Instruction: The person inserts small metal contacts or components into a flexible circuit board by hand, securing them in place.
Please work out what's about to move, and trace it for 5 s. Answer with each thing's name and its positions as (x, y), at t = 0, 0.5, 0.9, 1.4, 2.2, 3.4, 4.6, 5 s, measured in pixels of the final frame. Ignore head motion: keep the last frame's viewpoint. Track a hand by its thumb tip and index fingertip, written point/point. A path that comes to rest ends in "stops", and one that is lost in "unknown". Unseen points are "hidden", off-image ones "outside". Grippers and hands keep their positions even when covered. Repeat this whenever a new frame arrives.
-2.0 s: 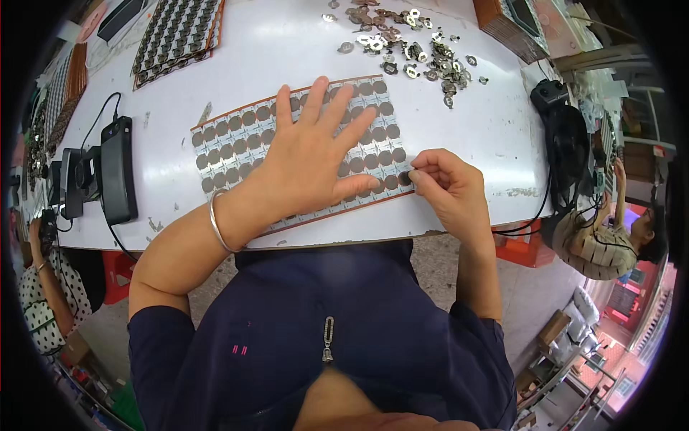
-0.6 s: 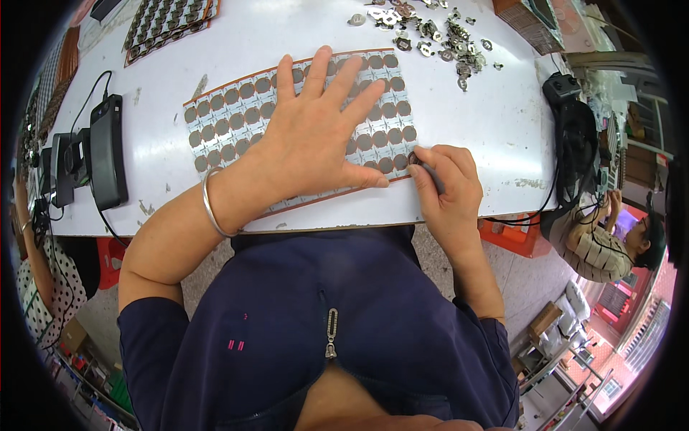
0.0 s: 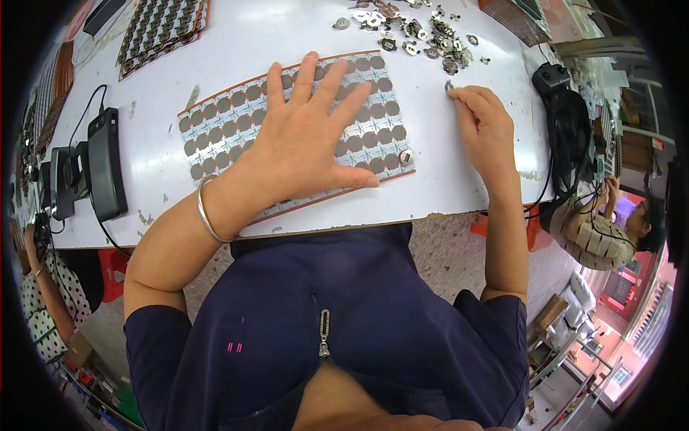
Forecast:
small round metal contact: (449, 87) (426, 94) (426, 94) (418, 126) (402, 131) stops
small round metal contact: hidden hidden hidden hidden hidden (386, 42) (394, 108) (393, 108)
right hand: (459, 105)/(455, 89) (452, 95)/(452, 85) (443, 97)/(443, 83) (422, 125)/(417, 122) (402, 140)/(404, 126) (399, 50)/(398, 42) (395, 108)/(397, 100) (396, 115)/(397, 99)

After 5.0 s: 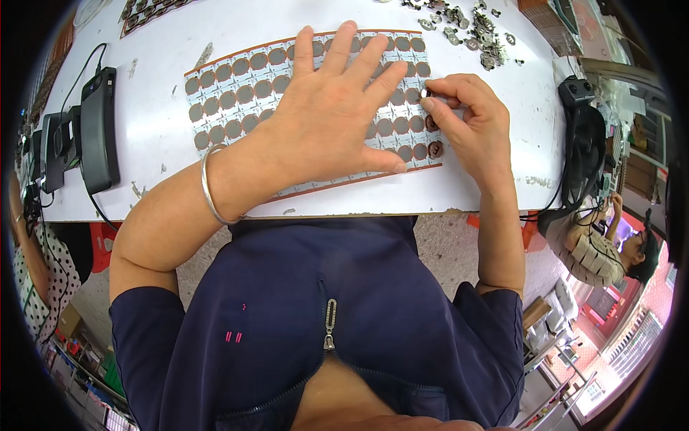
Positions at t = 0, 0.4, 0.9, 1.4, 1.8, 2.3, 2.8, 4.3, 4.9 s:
small round metal contact: hidden hidden hidden (456, 66) (460, 65) (464, 77) (456, 75) (427, 71) (425, 69)
right hand: (426, 102)/(429, 85) (426, 104)/(431, 91) (442, 65)/(435, 46) (483, 75)/(473, 63) (464, 73)/(459, 59) (465, 82)/(464, 65) (465, 83)/(465, 71) (434, 62)/(428, 62) (429, 67)/(427, 57)

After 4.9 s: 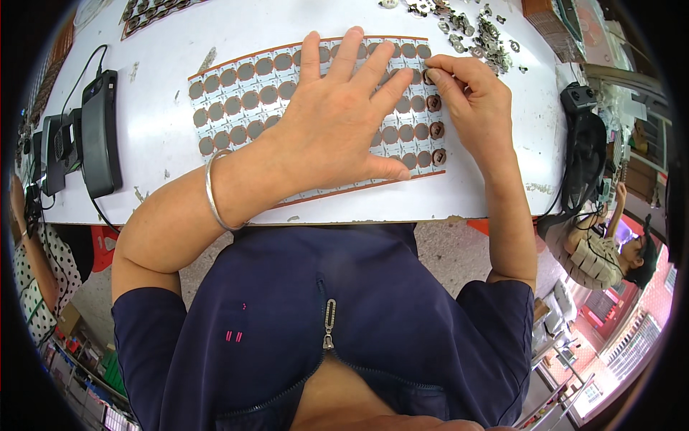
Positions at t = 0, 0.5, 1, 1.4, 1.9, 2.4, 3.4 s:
small round metal contact: hidden hidden (459, 57) (456, 66) (464, 70) (464, 85) (446, 69)
right hand: (434, 74)/(432, 64) (427, 83)/(432, 69) (470, 70)/(462, 55) (467, 74)/(463, 59) (474, 80)/(468, 75) (476, 82)/(471, 90) (454, 70)/(446, 67)

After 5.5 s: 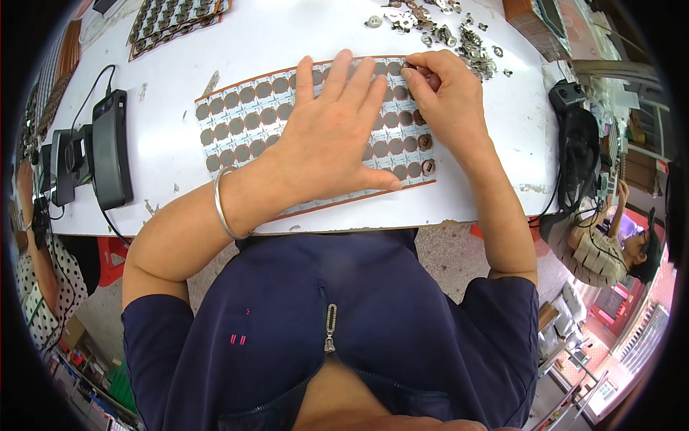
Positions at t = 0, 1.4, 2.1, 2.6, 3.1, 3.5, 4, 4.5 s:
small round metal contact: (408, 67) (393, 48) stops
small round metal contact: hidden (446, 85) (398, 69) (398, 68) (395, 67) (391, 67) (379, 50) (379, 50)
left hand: (387, 180)/(377, 79) (384, 178)/(372, 77) (384, 169)/(368, 74) (385, 171)/(371, 76) (385, 170)/(372, 77) (384, 171)/(369, 75) (373, 149)/(348, 58) (376, 150)/(352, 58)
right hand: (407, 72)/(410, 60) (445, 94)/(448, 81) (405, 66)/(397, 56) (405, 64)/(406, 59) (400, 68)/(405, 60) (391, 75)/(398, 64) (456, 64)/(445, 54) (441, 78)/(441, 65)

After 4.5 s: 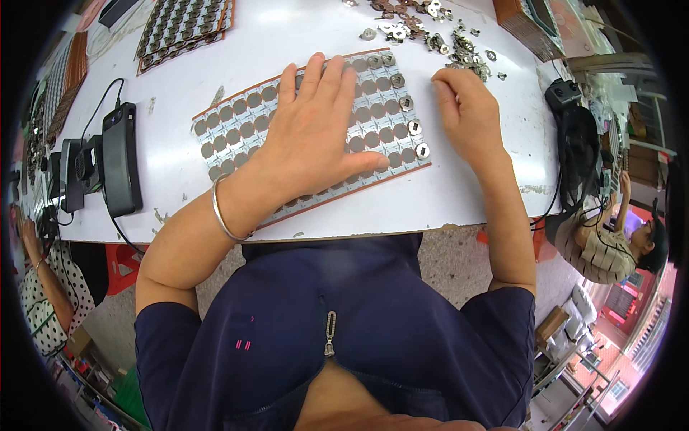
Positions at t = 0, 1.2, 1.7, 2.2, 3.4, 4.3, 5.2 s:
small round metal contact: (435, 82) (378, 84) stops
small round metal contact: hidden hidden hidden (463, 71) (386, 105) (397, 104) (387, 106)
right hand: (435, 86)/(434, 73) (386, 90)/(390, 78) (425, 94)/(426, 76) (449, 73)/(450, 68) (396, 107)/(396, 103) (390, 117)/(395, 103) (435, 79)/(432, 69)

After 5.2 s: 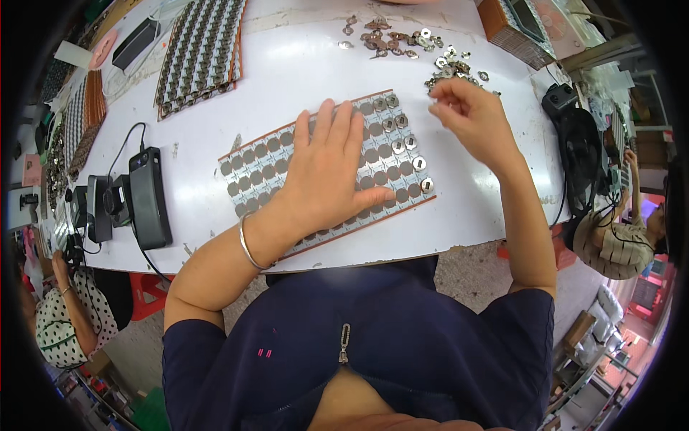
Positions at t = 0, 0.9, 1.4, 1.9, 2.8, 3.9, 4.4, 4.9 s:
small round metal contact: (435, 100) (417, 165) (405, 169) (407, 167) (400, 156) stops
small round metal contact: hidden hidden hidden hidden (460, 117) (450, 158) (452, 148) (437, 173)
left hand: (383, 196)/(358, 116) (387, 196)/(358, 113) (392, 199)/(359, 113) (391, 195)/(360, 112) (383, 182)/(345, 102) (383, 182)/(350, 104) (379, 187)/(353, 109) (384, 188)/(357, 106)
right hand: (437, 109)/(434, 100) (428, 160)/(424, 158) (413, 167)/(412, 157) (414, 175)/(414, 158) (465, 118)/(465, 105) (456, 163)/(462, 140) (450, 161)/(454, 157) (440, 173)/(435, 170)

